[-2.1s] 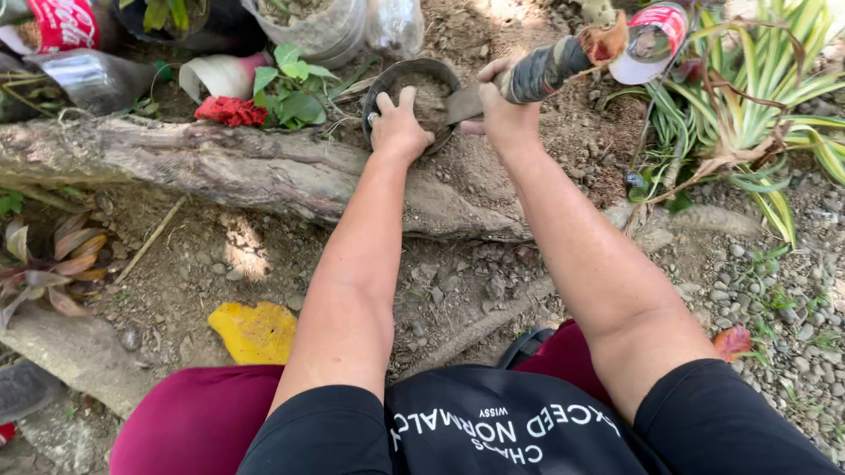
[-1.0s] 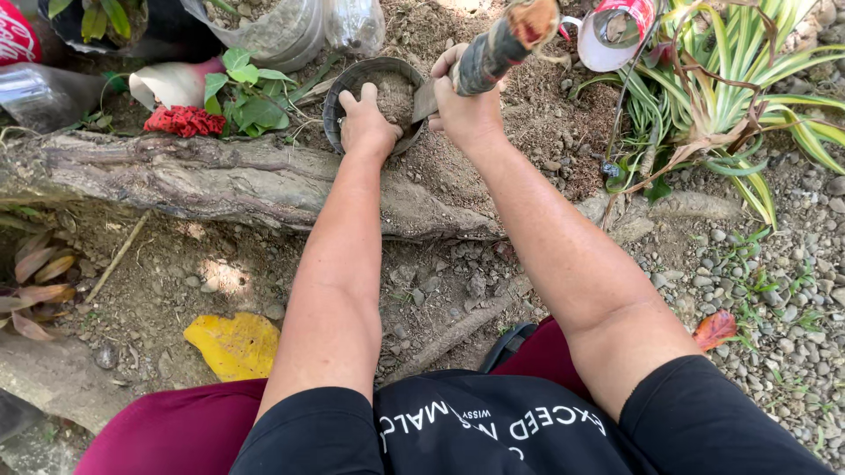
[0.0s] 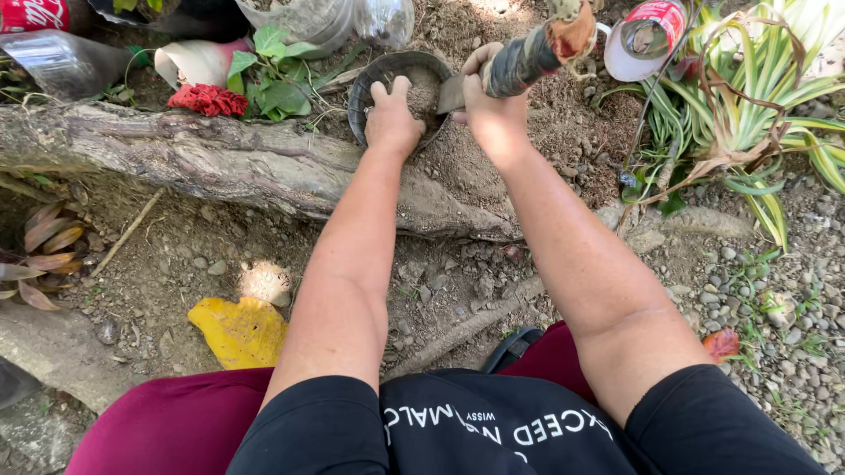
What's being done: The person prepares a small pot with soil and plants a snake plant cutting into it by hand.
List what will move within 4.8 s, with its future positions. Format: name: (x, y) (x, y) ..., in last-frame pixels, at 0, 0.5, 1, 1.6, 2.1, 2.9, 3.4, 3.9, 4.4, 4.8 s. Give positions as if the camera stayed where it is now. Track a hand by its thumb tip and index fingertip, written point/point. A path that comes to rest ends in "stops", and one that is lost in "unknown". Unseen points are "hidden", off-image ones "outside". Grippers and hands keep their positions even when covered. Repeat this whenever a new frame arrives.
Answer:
machete with wrapped handle: (492, 77) (472, 67) (485, 81) (452, 56) (430, 91) (501, 84) (473, 58) (493, 75) (486, 59) (465, 46)
left hand: (419, 129)/(406, 86) (414, 97)/(397, 78) (416, 113)/(380, 89) (393, 68)/(386, 67) (383, 111)/(381, 107) (431, 127)/(405, 96) (411, 101)/(397, 68) (422, 120)/(387, 82) (416, 108)/(400, 75) (405, 87)/(388, 82)
right hand: (466, 76)/(467, 64) (450, 61)/(447, 55) (461, 85)/(465, 71) (424, 67)/(418, 50) (402, 102)/(397, 99) (475, 91)/(478, 76) (447, 57)/(443, 49) (462, 81)/(463, 66) (457, 54)/(459, 44) (447, 50)/(443, 43)

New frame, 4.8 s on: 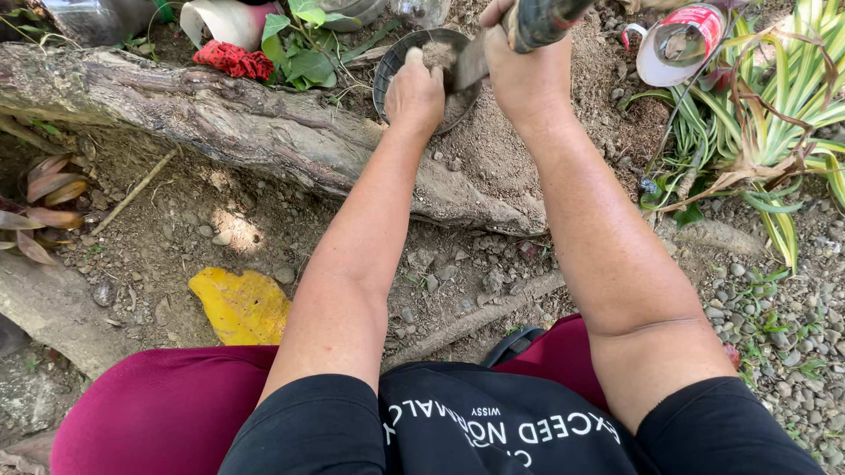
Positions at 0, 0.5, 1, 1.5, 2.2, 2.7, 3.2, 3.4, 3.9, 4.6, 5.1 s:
small black round pot: (429, 82) (429, 82) (429, 82) (429, 82) (429, 82) (429, 82) (429, 82) (429, 82) (429, 82) (457, 72) (457, 69)
machete with wrapped handle: (510, 29) (548, 78) (517, 43) (524, 68) (530, 49) (529, 90) (500, 38) (507, 69) (502, 73) (498, 51) (513, 37)
left hand: (436, 69)/(419, 63) (436, 119)/(427, 77) (423, 77)/(415, 63) (446, 95)/(409, 79) (433, 71)/(445, 56) (458, 89)/(458, 59) (456, 26)/(450, 28) (461, 56)/(448, 39) (459, 79)/(465, 58) (449, 76)/(458, 44) (454, 40)/(464, 28)
right hand: (490, 31)/(487, 24) (510, 81)/(519, 68) (488, 36)/(490, 26) (495, 72)/(499, 58) (497, 38)/(503, 28) (507, 77)/(524, 68) (484, 21)/(487, 10) (493, 57)/(495, 51) (486, 55)/(496, 42) (470, 49)/(469, 40) (471, 52)/(481, 39)

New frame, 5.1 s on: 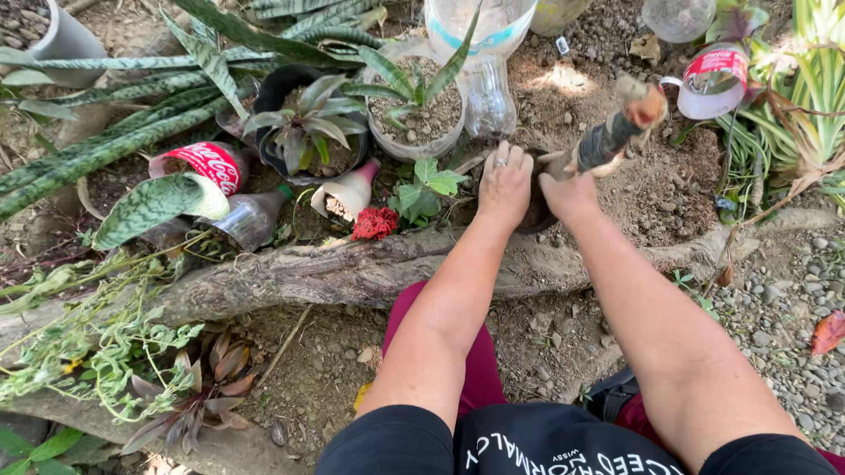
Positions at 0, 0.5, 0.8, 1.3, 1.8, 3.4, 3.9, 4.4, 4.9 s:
small black round pot: (526, 189) (503, 166) (510, 135) (491, 78) (501, 81) (493, 69) (542, 186) (566, 191) (576, 190)
machete with wrapped handle: (580, 156) (562, 126) (559, 61) outside outside (552, 17) (630, 163) (650, 159) (662, 168)
snake plant cutting: (415, 90) (415, 90) (415, 90) (415, 90) (415, 90) hidden (465, 133) (509, 235) (582, 236)
left hand: (519, 169)/(524, 155) (470, 151)/(469, 141) (490, 134)/(479, 93) (484, 79)/(476, 62) (494, 29)/(490, 34) unknown
right hand: (541, 178)/(545, 162) (525, 158)/(528, 135) (520, 107)/(523, 86) (498, 51)/(496, 32) (493, 20)/(491, 25) (514, 60)/(522, 49) (570, 183)/(578, 168) (589, 188)/(596, 172) (594, 193)/(601, 175)

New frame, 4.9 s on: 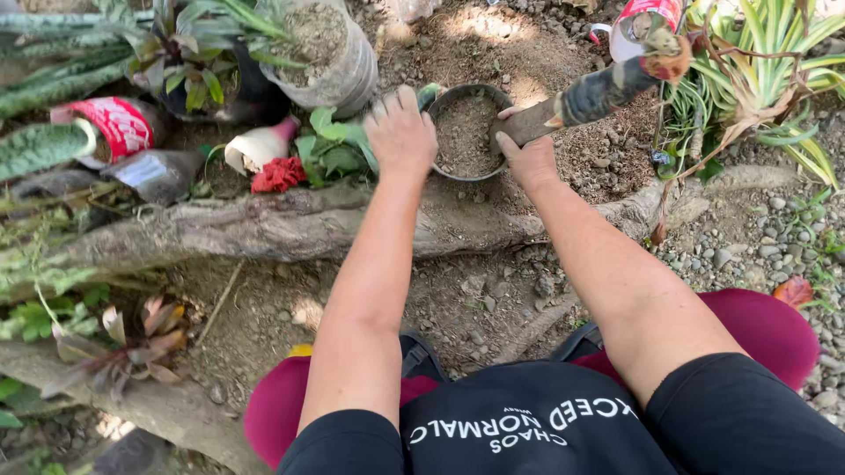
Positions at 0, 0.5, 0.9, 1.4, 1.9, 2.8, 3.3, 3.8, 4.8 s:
small black round pot: (469, 132) (470, 145) (471, 144) (465, 139) (459, 133) (443, 137) stops
machete with wrapped handle: (560, 111) (555, 121) (542, 114) (565, 104) (558, 121) (575, 102) (536, 129) (516, 114) (535, 106)
snake plant cutting: (376, 129) (397, 194) stops
left hand: (420, 123)/(401, 95) (422, 154)/(423, 141) (433, 175)/(425, 158) (417, 147)/(414, 137) (434, 174)/(407, 136) (426, 160)/(416, 108) (469, 162)/(452, 124) (448, 126)/(448, 109) (447, 134)/(440, 111)
right hand: (497, 140)/(501, 120) (529, 121)/(532, 109) (530, 117)/(532, 98) (547, 102)/(551, 87) (535, 124)/(540, 110) (554, 102)/(558, 86) (518, 124)/(526, 111) (496, 116)/(500, 98) (514, 106)/(520, 85)

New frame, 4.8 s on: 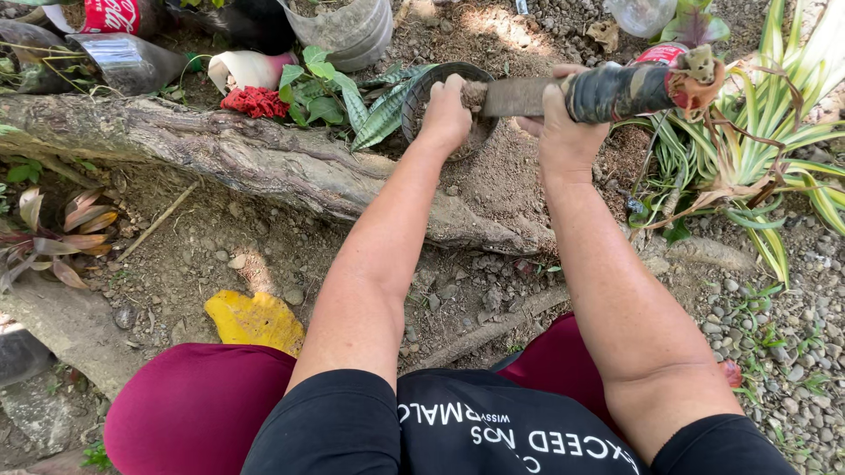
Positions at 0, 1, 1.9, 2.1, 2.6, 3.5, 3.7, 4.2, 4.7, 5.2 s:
small black round pot: (452, 111) (488, 97) (481, 109) (483, 108) (475, 111) stops
machete with wrapped handle: (568, 96) (585, 84) (559, 104) (560, 116) (604, 99) (576, 110) (569, 103) (583, 111) (590, 83) (567, 99)
left hand: (463, 113)/(463, 89) (465, 138)/(445, 115) (437, 139)/(418, 98) (442, 138)/(428, 97) (440, 133)/(439, 79) (472, 132)/(482, 118) (470, 109)/(480, 102) (478, 133)/(469, 103) (463, 107)/(478, 92) (475, 149)/(478, 112)
right hand: (548, 90)/(559, 71) (570, 82)/(577, 66) (543, 100)/(554, 82) (544, 110)/(551, 97) (585, 98)/(594, 82) (559, 102)/(571, 86) (555, 95)/(564, 80) (564, 102)/(574, 87) (572, 76)/(582, 58) (554, 94)/(560, 79)

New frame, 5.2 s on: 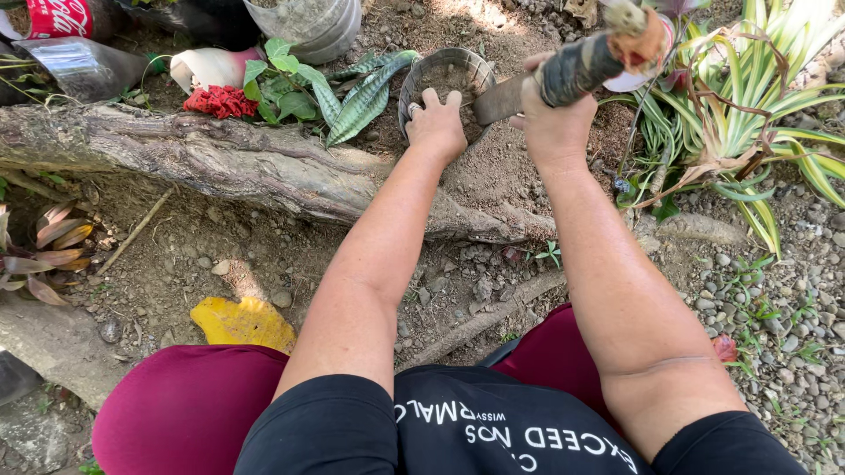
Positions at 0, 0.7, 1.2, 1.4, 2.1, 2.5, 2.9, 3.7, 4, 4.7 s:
small black round pot: (448, 99) (448, 99) (448, 99) (448, 99) (449, 108) (439, 116) (453, 111) (454, 88) (453, 75) (460, 85)
machete with wrapped handle: (541, 84) (540, 76) (536, 81) (552, 77) (564, 160) stops
left hand: (454, 140)/(454, 102) (455, 103)/(444, 87) (450, 127)/(447, 87) (469, 130)/(450, 101) (463, 147)/(456, 120) (467, 138)/(455, 129) (462, 140)/(452, 123) (411, 60)/(411, 72) (385, 44)/(424, 81) (385, 59)/(398, 76)
right hand: (526, 79)/(531, 63) (520, 71)/(527, 52) (515, 70)/(519, 55) (530, 68)/(535, 52) (562, 141)/(547, 140) (460, 96)/(449, 91) (462, 119)/(451, 101) (466, 129)/(454, 121) (457, 127)/(452, 126) (460, 132)/(452, 119)

